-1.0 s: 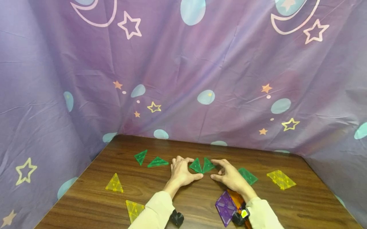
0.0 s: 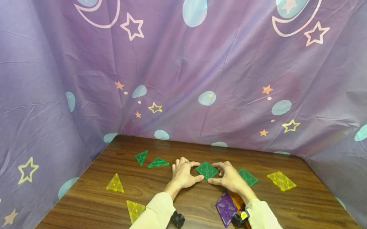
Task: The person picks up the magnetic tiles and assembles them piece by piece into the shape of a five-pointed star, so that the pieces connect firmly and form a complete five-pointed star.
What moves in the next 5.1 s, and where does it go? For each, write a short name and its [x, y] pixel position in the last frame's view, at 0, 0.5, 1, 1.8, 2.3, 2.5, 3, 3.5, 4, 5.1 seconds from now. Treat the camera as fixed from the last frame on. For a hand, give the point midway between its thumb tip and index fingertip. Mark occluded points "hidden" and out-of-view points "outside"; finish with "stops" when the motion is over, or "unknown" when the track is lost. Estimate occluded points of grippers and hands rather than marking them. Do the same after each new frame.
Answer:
green triangle tile: [141, 157] [141, 157] [141, 157] [141, 157] [141, 157] [141, 157] [141, 157] [142, 158] [144, 161] [149, 171]
green triangle tile: [158, 163] [158, 163] [158, 163] [158, 163] [158, 163] [158, 163] [158, 163] [158, 163] [168, 160] [169, 168]
left hand: [206, 169] [205, 168] [188, 154] [146, 165] [146, 166] [146, 166] [148, 162] [150, 164] [151, 166] [158, 169]
right hand: [215, 171] [216, 171] [215, 170] [216, 170] [212, 159] [200, 157] [172, 163] [172, 164] [175, 168] [173, 169]

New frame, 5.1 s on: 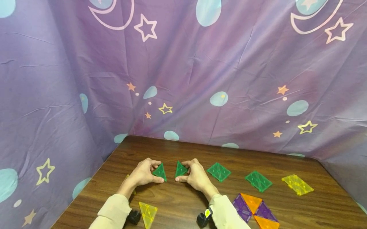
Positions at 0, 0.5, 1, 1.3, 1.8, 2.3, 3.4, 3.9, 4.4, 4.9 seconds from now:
yellow triangle tile: [129, 187] [129, 187] [129, 187] [129, 187] [129, 187] [130, 191] [133, 193] [135, 197] [150, 203] [151, 203]
yellow triangle tile: [148, 213] [148, 213] [148, 213] [148, 213] [148, 213] [148, 213] [150, 211] [167, 200] [165, 200] [160, 200]
left hand: [168, 170] [174, 173] [174, 172] [166, 167] [138, 180] [140, 185] [144, 189] [147, 192] [161, 198] [161, 198]
right hand: [184, 170] [182, 172] [184, 167] [186, 164] [185, 164] [175, 184] [162, 209] [172, 202] [169, 201] [164, 201]

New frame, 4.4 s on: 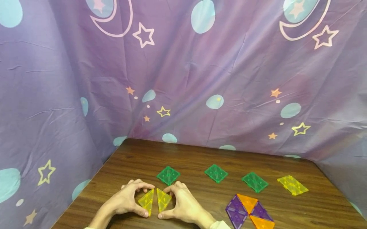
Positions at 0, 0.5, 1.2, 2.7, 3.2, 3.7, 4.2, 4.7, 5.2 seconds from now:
yellow triangle tile: [162, 200] [158, 200] [154, 202] stops
purple and orange tile assembly: [249, 213] [249, 213] [249, 213] [229, 209] [214, 207] stops
left hand: [158, 198] [158, 198] [159, 197] [166, 178] [205, 193] [206, 201] [207, 205] [212, 201] [215, 202]
right hand: [166, 201] [162, 201] [169, 193] [232, 200] [225, 192] [234, 195] [232, 199] [231, 195] [227, 197]

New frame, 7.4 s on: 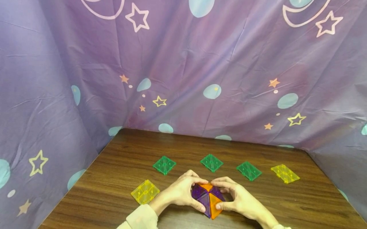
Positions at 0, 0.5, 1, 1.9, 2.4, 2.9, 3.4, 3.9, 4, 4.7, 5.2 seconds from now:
purple and orange tile assembly: [209, 198] [209, 198] [209, 199] [209, 198] [211, 200] [211, 199] [209, 205] stops
yellow two-tile square: [285, 174] [285, 174] [285, 174] [284, 172] [284, 177] [282, 177] [279, 181] [265, 200] [258, 202] [237, 193] [235, 194]
left hand: [212, 194] [212, 194] [211, 194] [209, 193] [207, 193] [212, 194] [210, 196] [218, 185] [221, 186] [230, 189] [230, 191]
right hand: [218, 191] [219, 190] [265, 171] [286, 174] [286, 176] [285, 176] [282, 178] [267, 195] [260, 195] [247, 189] [245, 188]

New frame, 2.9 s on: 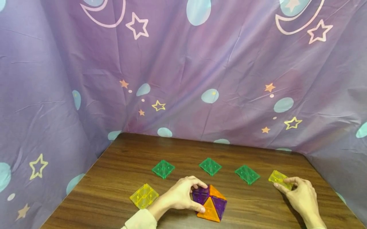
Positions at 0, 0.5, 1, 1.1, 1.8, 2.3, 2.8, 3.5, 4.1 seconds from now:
purple and orange tile assembly: [210, 202] [207, 208] [207, 209] [208, 211] [208, 211] [208, 211] [208, 211] [208, 211] [212, 205]
yellow two-tile square: [280, 179] [277, 184] [262, 202] [255, 204] [235, 195] [233, 196] [236, 192] [236, 195] [230, 201]
left hand: [211, 197] [209, 199] [216, 188] [219, 189] [228, 192] [228, 194] [232, 189] [223, 187] [222, 198]
right hand: [283, 179] [280, 181] [266, 198] [258, 198] [245, 191] [243, 191] [244, 188] [244, 188] [239, 193]

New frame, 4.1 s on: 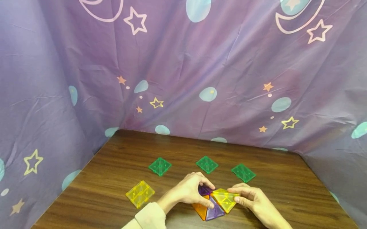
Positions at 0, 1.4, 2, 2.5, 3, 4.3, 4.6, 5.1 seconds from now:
purple and orange tile assembly: [208, 203] [207, 204] [206, 208] stops
yellow two-tile square: [225, 199] [225, 201] [224, 216] [222, 219] stops
green two-tile square: [244, 173] [242, 172] [239, 174] [234, 180] [225, 185] [225, 186] [226, 187] [225, 190]
left hand: [218, 196] [217, 195] [214, 200] [217, 189] [219, 186] [222, 179] [223, 180] [205, 203]
right hand: [235, 191] [250, 171] [246, 176] [242, 178] [236, 182] stops

